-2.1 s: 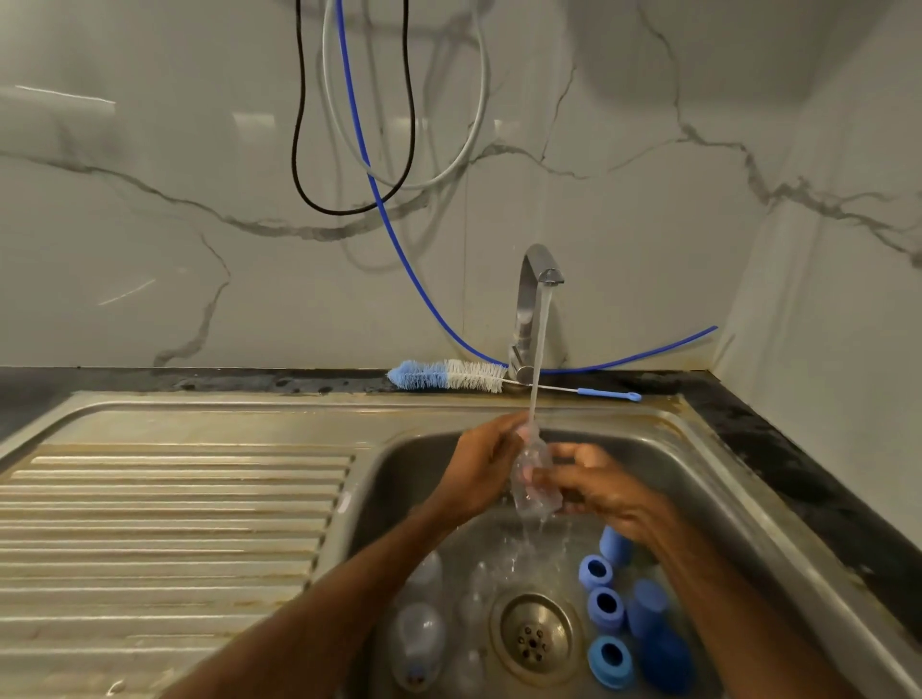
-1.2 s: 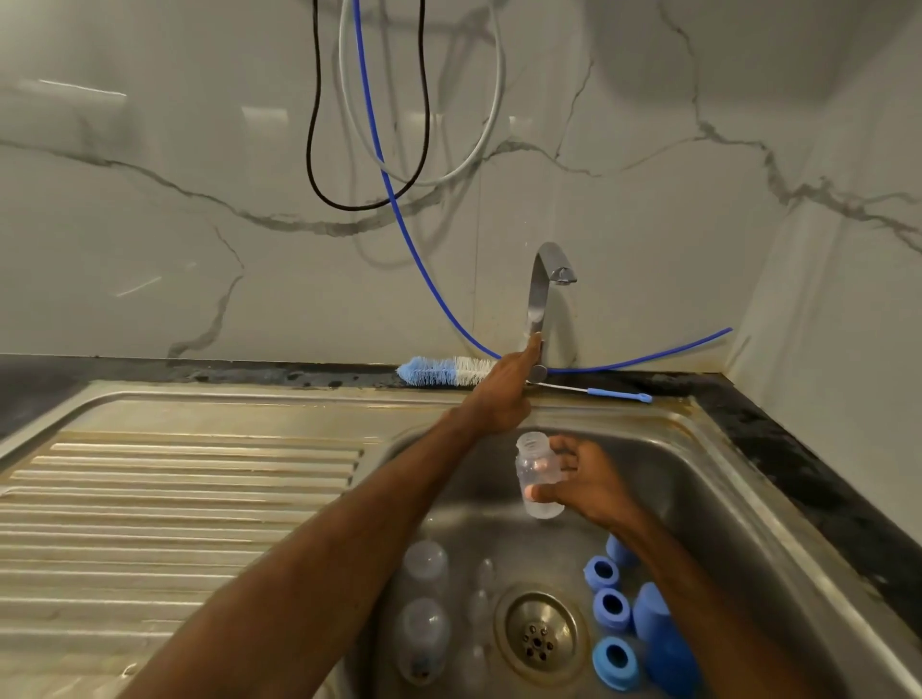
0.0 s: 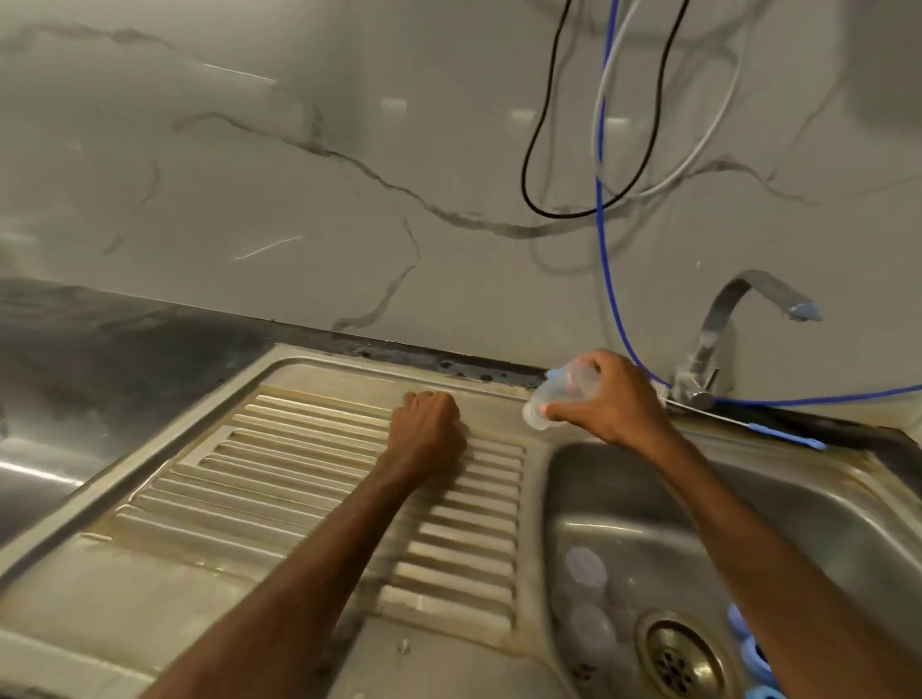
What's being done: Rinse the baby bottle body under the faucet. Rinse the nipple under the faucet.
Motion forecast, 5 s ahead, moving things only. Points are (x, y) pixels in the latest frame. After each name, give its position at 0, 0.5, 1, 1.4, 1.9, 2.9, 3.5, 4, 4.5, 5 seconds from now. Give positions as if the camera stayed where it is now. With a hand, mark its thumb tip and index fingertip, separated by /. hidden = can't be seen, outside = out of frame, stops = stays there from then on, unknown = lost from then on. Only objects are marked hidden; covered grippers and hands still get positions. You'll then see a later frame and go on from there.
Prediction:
clear baby bottle body: (562, 395) (422, 370) (396, 366) stops
clear bottle nipple: (621, 590) (621, 590) (621, 590) (621, 590) (621, 590) (702, 455) (704, 465) (704, 472) (706, 484) (710, 480)
left hand: (460, 422)/(455, 415) (406, 408)/(382, 404) (407, 407)/(368, 395) (477, 404)/(462, 391) (601, 449)/(599, 432) (701, 394)/(730, 366) (670, 406)/(718, 367) (703, 514)/(714, 516) (703, 461)/(715, 462) (715, 467)/(706, 451)
right hand: (542, 415)/(573, 377) (406, 388)/(432, 349) (402, 398)/(442, 348) (582, 453)/(588, 446) (612, 582)/(631, 574) (703, 468)/(709, 443) (695, 476)/(708, 450) (696, 484)/(708, 477) (712, 470)/(698, 470) (710, 474)/(697, 471)

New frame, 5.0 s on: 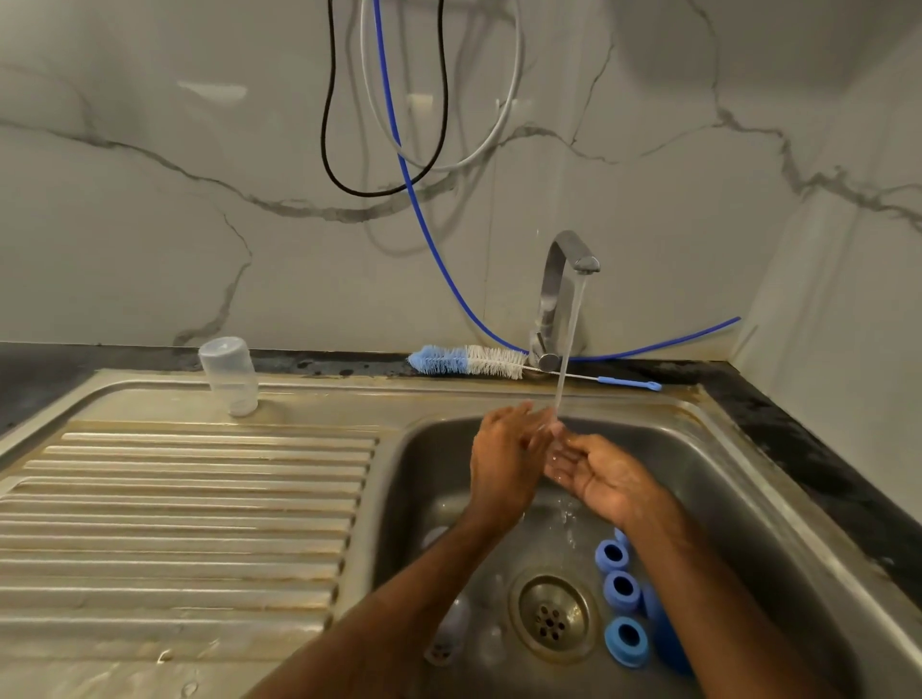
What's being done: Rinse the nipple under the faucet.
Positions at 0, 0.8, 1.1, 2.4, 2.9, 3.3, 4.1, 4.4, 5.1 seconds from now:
clear bottle nipple: (553, 438) (547, 427) (555, 422) (530, 431) (521, 442) (504, 489) (331, 413) (300, 396) (290, 397)
left hand: (552, 426)/(548, 411) (542, 454)/(544, 462) (538, 461)/(553, 463) (515, 418)/(527, 430) (509, 429)/(529, 463) (451, 430)/(451, 447) (299, 433)/(289, 432) (293, 428)/(284, 429) (313, 431)/(310, 431)
right hand: (550, 433)/(540, 431) (532, 441)/(546, 415) (538, 436)/(552, 415) (530, 443)/(529, 414) (515, 456)/(501, 434) (504, 475)/(518, 500) (333, 425)/(339, 424) (308, 405)/(310, 413) (379, 403)/(378, 376)

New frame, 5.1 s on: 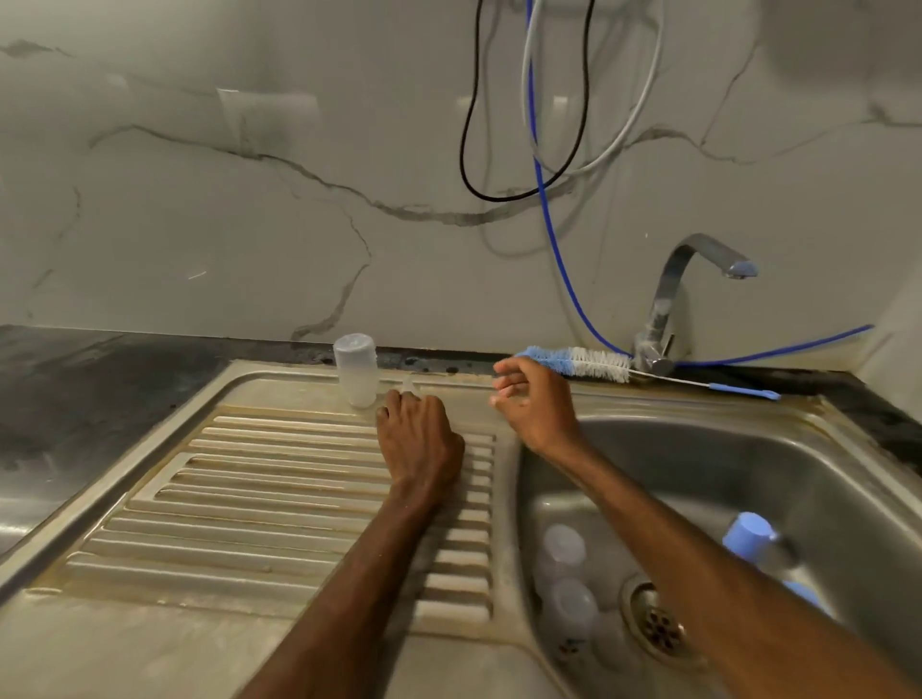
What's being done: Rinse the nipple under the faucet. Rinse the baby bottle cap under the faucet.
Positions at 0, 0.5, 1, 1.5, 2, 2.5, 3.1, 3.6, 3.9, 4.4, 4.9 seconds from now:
blue bottle screw ring: (746, 572) (746, 572) (730, 574) (694, 432) (695, 437) (695, 432) (691, 428) (706, 429) (692, 421) (686, 428) (674, 425)
left hand: (440, 425)/(435, 424) (624, 440)/(602, 432) (656, 450)/(638, 437) (662, 368)/(699, 334) (644, 373)/(675, 341) (664, 434)/(682, 450) (673, 429)/(685, 444) (692, 426)/(696, 439) (657, 411)/(655, 424) (669, 427)/(678, 448) (653, 423)/(655, 405)
right hand: (497, 401)/(497, 375) (718, 564)/(718, 548) (699, 561)/(695, 528) (683, 442)/(688, 419) (676, 445)/(681, 423) (680, 425)/(675, 418) (676, 422)/(662, 422) (692, 400)/(654, 436) (691, 415)/(661, 421) (676, 426)/(663, 432) (664, 430)/(652, 431)

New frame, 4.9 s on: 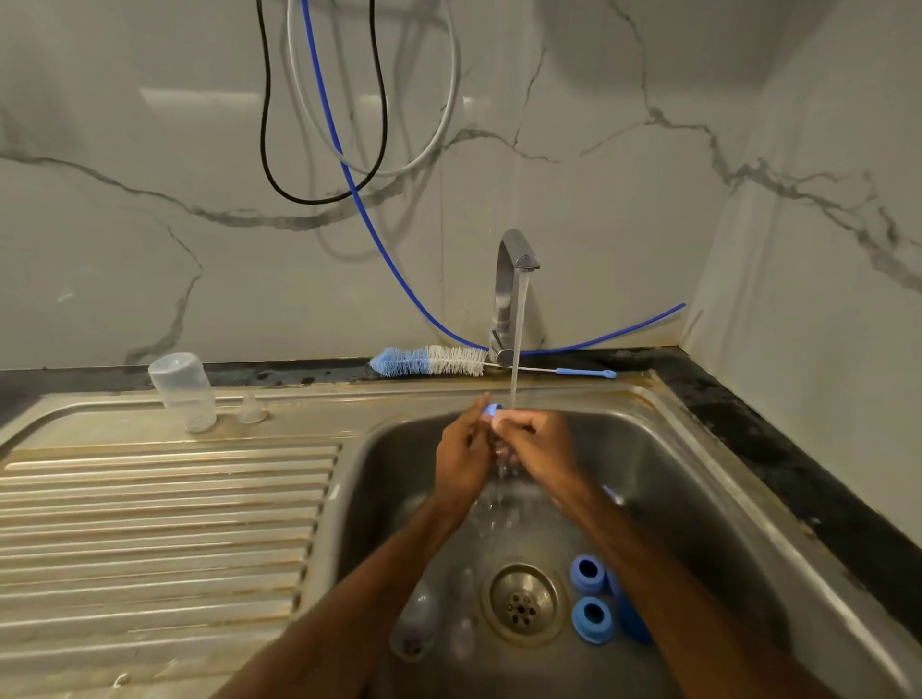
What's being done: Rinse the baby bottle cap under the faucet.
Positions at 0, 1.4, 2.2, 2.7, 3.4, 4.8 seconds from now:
blue bottle screw ring: (493, 415) (507, 429) (516, 421) (499, 365) (342, 409) (289, 412)
left hand: (489, 414)/(493, 396) (483, 404)/(486, 398) (494, 405)/(504, 334) (389, 449)/(396, 419) (314, 451)/(305, 446) (373, 445)/(374, 422)
right hand: (497, 420)/(488, 421) (502, 418)/(500, 419) (500, 428)/(512, 412) (481, 390)/(493, 375) (320, 429)/(344, 401) (467, 459)/(465, 457)

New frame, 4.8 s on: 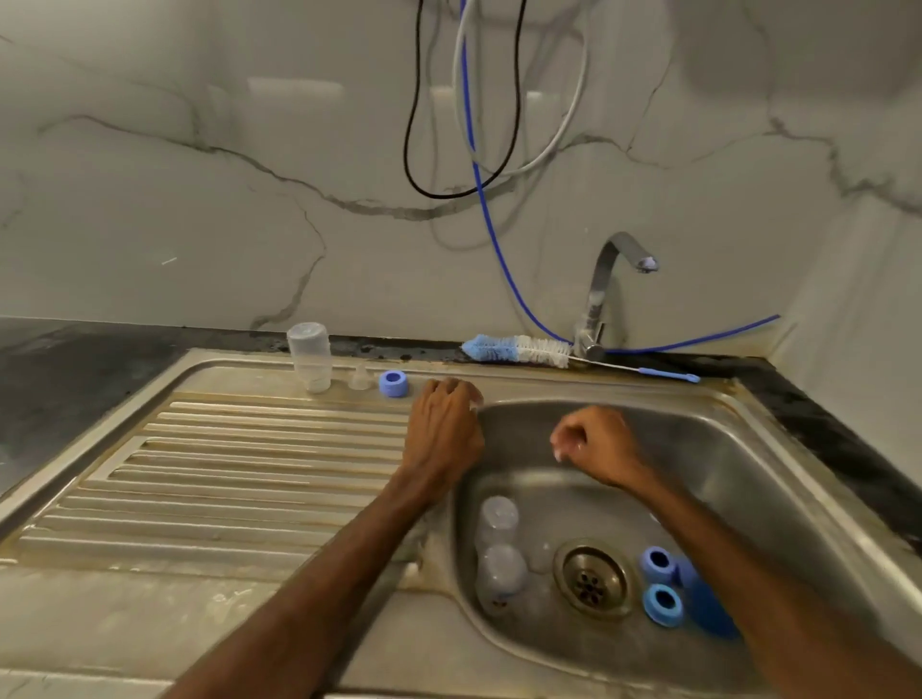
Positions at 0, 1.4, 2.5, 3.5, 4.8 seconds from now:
blue bottle cap: hidden (611, 399) (602, 400) (607, 424) (595, 416)
left hand: (477, 419)/(480, 399) (570, 355)/(601, 327) (597, 454)/(589, 422) (611, 418)/(610, 395) (579, 392)/(571, 423)
right hand: (557, 443)/(556, 441) (595, 417)/(610, 384) (584, 426)/(605, 380) (609, 418)/(577, 436) (586, 402)/(577, 424)

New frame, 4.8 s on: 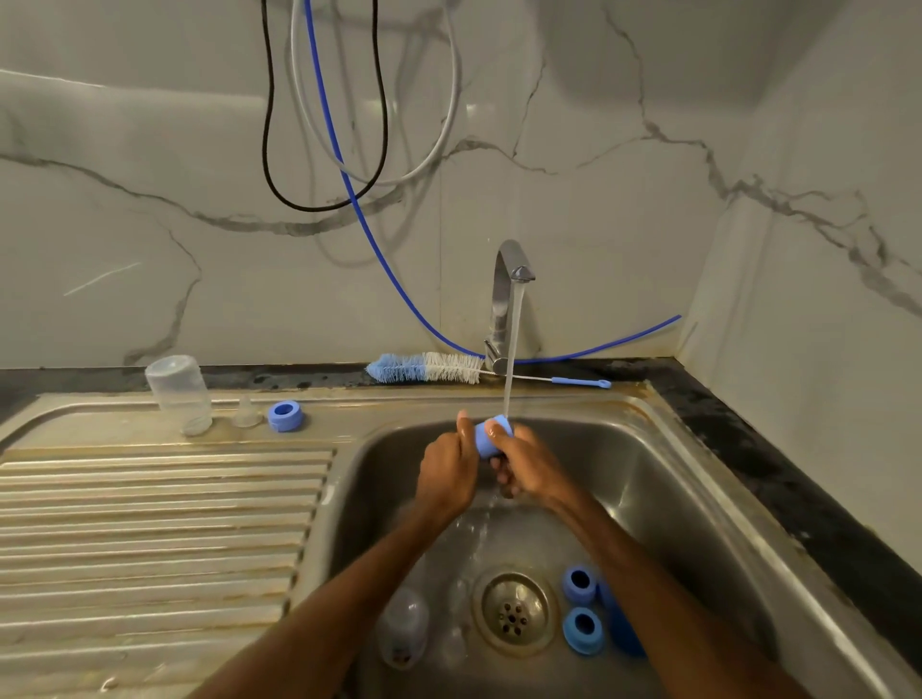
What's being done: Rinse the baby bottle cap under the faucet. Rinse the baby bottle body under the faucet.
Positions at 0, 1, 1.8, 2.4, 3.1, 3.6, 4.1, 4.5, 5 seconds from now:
blue bottle cap: (493, 435) (513, 427) (510, 434) (354, 408) (314, 406) stops
clear baby bottle body: (404, 560) (404, 560) (404, 560) (404, 560) (404, 560) (400, 556) (478, 481) (481, 420) (514, 434)
left hand: (473, 411)/(477, 442) (494, 393)/(492, 332) (480, 438)/(497, 468) (302, 451)/(301, 447) (301, 452)/(294, 445) (328, 460)/(327, 445) (346, 453)/(352, 446) (458, 424)/(468, 434) (479, 378)/(516, 330)
right hand: (488, 420)/(483, 443) (488, 432)/(506, 416) (487, 449)/(508, 421) (345, 436)/(364, 391) (325, 430)/(351, 376) (368, 575)/(402, 530) (463, 467)/(471, 468) (479, 435)/(499, 410) (492, 447)/(519, 406)

